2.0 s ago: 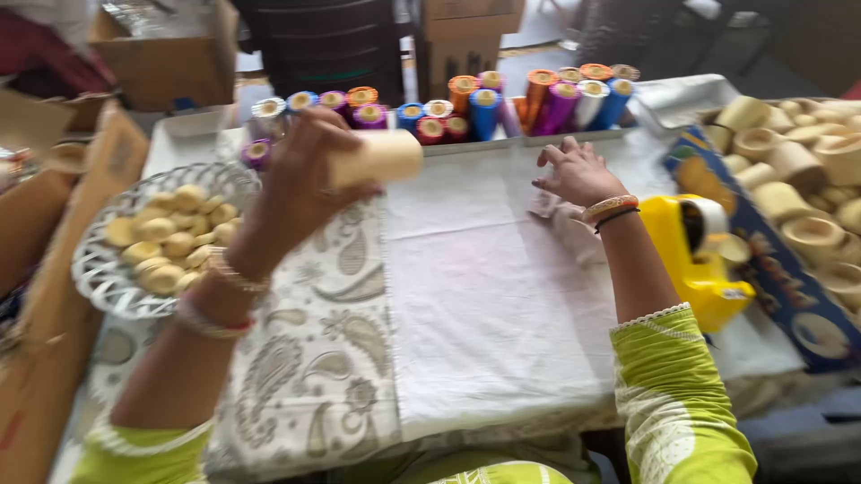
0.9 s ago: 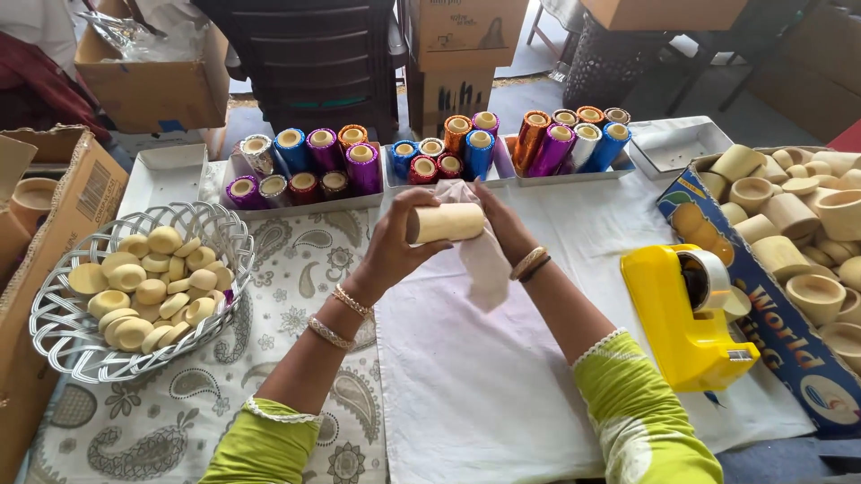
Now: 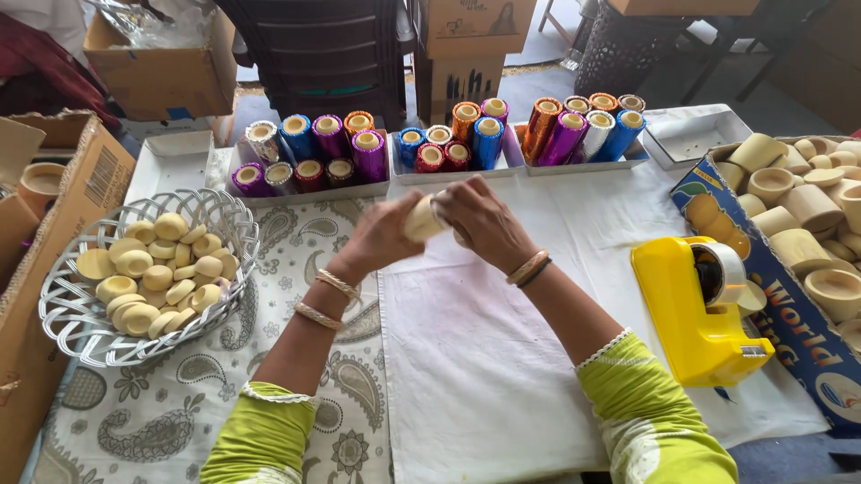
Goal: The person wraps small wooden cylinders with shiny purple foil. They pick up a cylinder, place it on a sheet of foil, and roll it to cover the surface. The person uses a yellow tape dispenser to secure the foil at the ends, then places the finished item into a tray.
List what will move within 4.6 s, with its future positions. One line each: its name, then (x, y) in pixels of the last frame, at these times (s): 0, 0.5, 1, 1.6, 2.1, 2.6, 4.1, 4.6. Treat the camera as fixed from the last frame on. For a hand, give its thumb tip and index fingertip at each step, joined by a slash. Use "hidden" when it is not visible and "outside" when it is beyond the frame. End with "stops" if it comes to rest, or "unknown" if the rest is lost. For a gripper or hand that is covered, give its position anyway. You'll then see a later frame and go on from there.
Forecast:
tall wooden cylinder: (425, 218) (424, 215) (424, 216) (430, 214) (430, 216) (433, 234) stops
pale pink wiping cloth: (457, 222) (438, 215) (446, 239) (454, 290) (561, 242) (550, 255) stops
left hand: (432, 260)/(436, 219) (434, 230)/(424, 193) (433, 200)/(434, 187) (458, 230)/(418, 190) (449, 234)/(432, 196) (431, 245)/(414, 216) outside outside
right hand: (444, 221)/(436, 206) (445, 196)/(442, 175) (444, 196)/(443, 174) (449, 222)/(433, 229) (535, 211)/(562, 208) (474, 256)/(467, 216) (477, 255)/(467, 216) (482, 253)/(472, 213)

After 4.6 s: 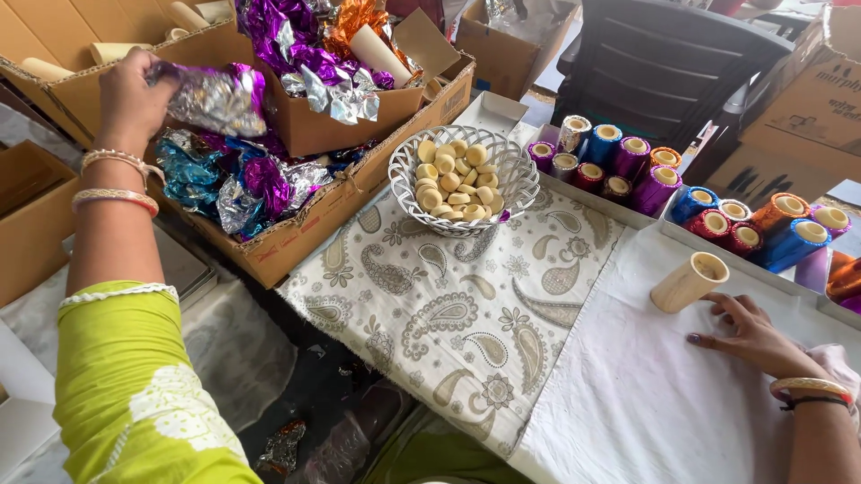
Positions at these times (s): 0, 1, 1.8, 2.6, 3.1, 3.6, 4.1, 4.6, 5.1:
purple and silver foil sheet: (211, 97) (477, 203) (693, 258) (695, 265) (696, 271) (682, 282) (671, 269) (667, 249) (640, 281)
left hand: (177, 78)/(167, 74) (449, 168)/(458, 146) (703, 238)/(707, 201) (680, 254)/(690, 248) (671, 275)/(684, 264) (685, 263)/(696, 245) (670, 223)/(674, 215) (640, 194)/(644, 186) (672, 250)/(686, 235)
right hand: (692, 340)/(705, 300) (780, 267)/(742, 258) (730, 256)/(764, 235) (727, 256)/(733, 252) (735, 254)/(742, 251) (726, 253)/(739, 247) (721, 253)/(738, 240) (770, 248)/(780, 241) (693, 263)/(706, 251)

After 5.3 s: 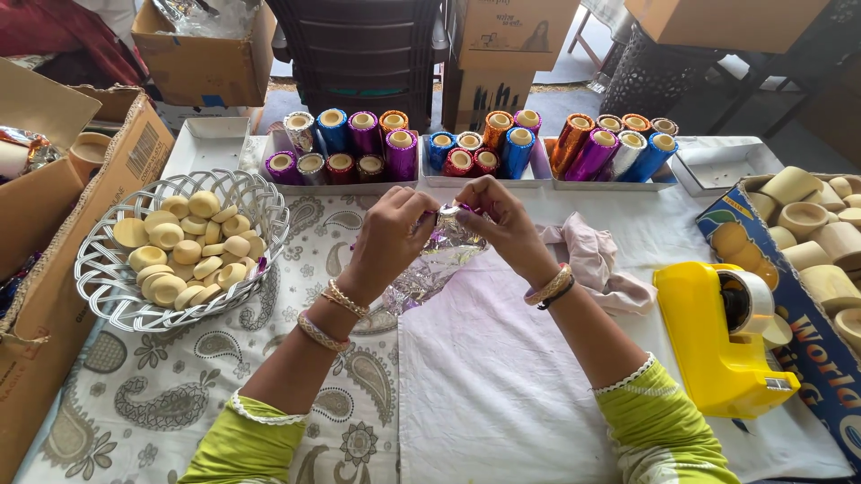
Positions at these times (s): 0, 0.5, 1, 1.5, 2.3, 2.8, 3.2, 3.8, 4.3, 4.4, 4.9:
purple and silver foil sheet: (433, 255) (437, 226) (436, 218) (442, 225) (444, 246) (447, 248) stops
left hand: (435, 217)/(432, 206) (442, 228)/(443, 217) (443, 226)/(439, 211) (439, 219)/(437, 208) (438, 213)/(434, 212) (440, 213)/(438, 205) (443, 215)/(440, 209) (442, 221)/(440, 217) (444, 230)/(439, 226) (443, 232)/(438, 230) (449, 238)/(441, 238)

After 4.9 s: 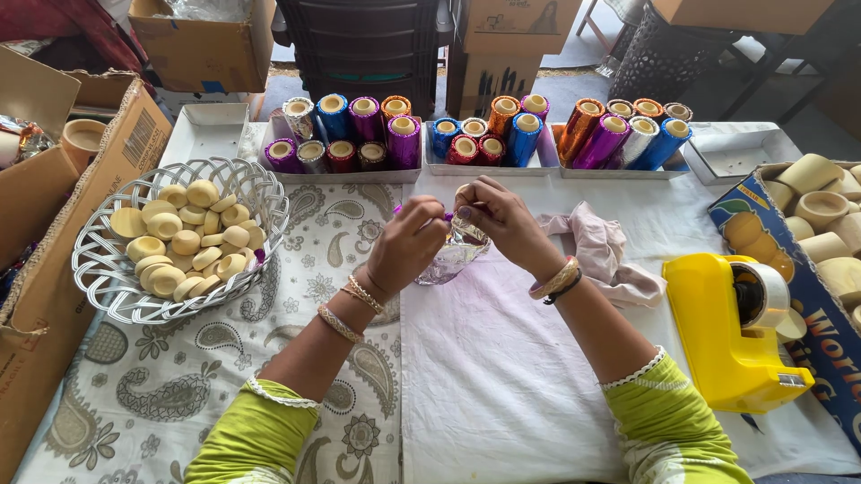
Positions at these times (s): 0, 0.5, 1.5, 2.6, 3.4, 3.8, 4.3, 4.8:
left hand: (451, 232)/(443, 232) (449, 228)/(445, 216) (455, 237)/(451, 230) (459, 242)/(454, 239) (460, 231)/(450, 229) (454, 220)/(451, 207) (442, 210)/(433, 201) (442, 199)/(439, 198)
right hand: (458, 212)/(465, 207) (459, 212)/(460, 205) (469, 232)/(467, 213) (471, 217)/(473, 217) (483, 206)/(479, 212) (473, 216)/(471, 207) (476, 205)/(475, 197) (486, 187)/(485, 177)

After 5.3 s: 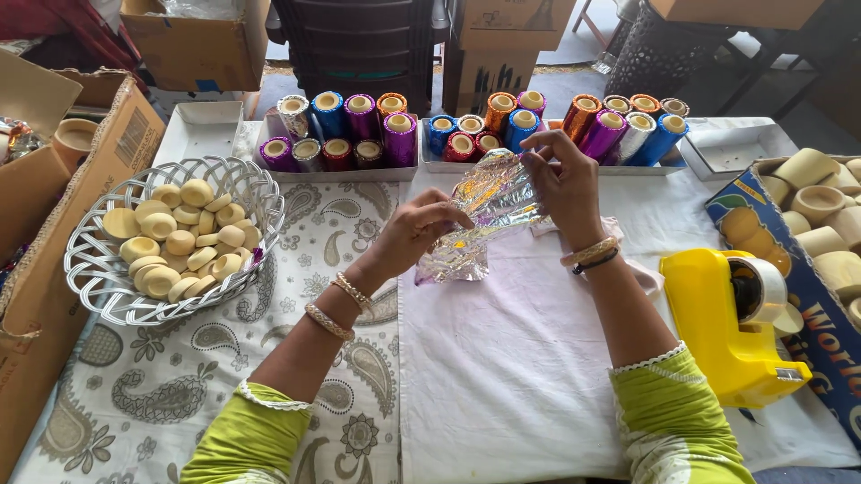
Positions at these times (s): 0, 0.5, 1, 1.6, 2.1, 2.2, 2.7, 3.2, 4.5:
tall wooden cylinder: (468, 204) (468, 204) (468, 204) (468, 204) (451, 207) (422, 206) (370, 207) (316, 208) (316, 208)
purple and silver foil sheet: (478, 212) (478, 182) (481, 208) (485, 292) (478, 283) (481, 281) (482, 276) (495, 273) (495, 273)
left hand: (456, 222)/(463, 206) (447, 233)/(437, 146) (435, 237)/(442, 165) (447, 268)/(453, 245) (450, 216)/(446, 193) (427, 206)/(427, 187) (303, 199)/(299, 201) (512, 254)/(520, 216) (536, 266)/(531, 207)
right hand: (524, 154)/(526, 143) (517, 160)/(512, 143) (591, 132)/(586, 133) (489, 282)/(494, 254) (484, 286)/(483, 258) (487, 286)/(474, 245) (491, 288)/(457, 234) (498, 260)/(484, 222) (553, 208)/(575, 189)

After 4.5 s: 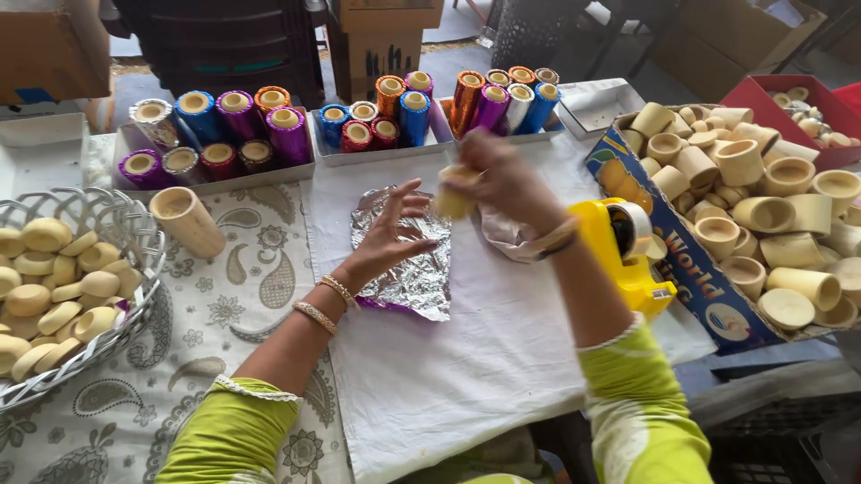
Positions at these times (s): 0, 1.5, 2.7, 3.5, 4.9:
pale pink wiping cloth: (506, 231) (423, 236) (425, 252) (528, 207) (528, 207)
purple and silver foil sheet: (402, 255) (402, 255) (402, 255) (402, 255) (387, 236)
short wooden cylinder: (456, 192) (390, 213) (415, 209) (411, 211) (465, 189)
left hand: (439, 243)/(425, 187) (414, 232)/(399, 198) (431, 228)/(412, 185) (396, 201)/(385, 190) (375, 270)/(385, 235)
right hand: (445, 184)/(462, 163) (403, 219)/(400, 207) (434, 183)/(412, 183) (406, 237)/(399, 197) (431, 274)/(424, 264)

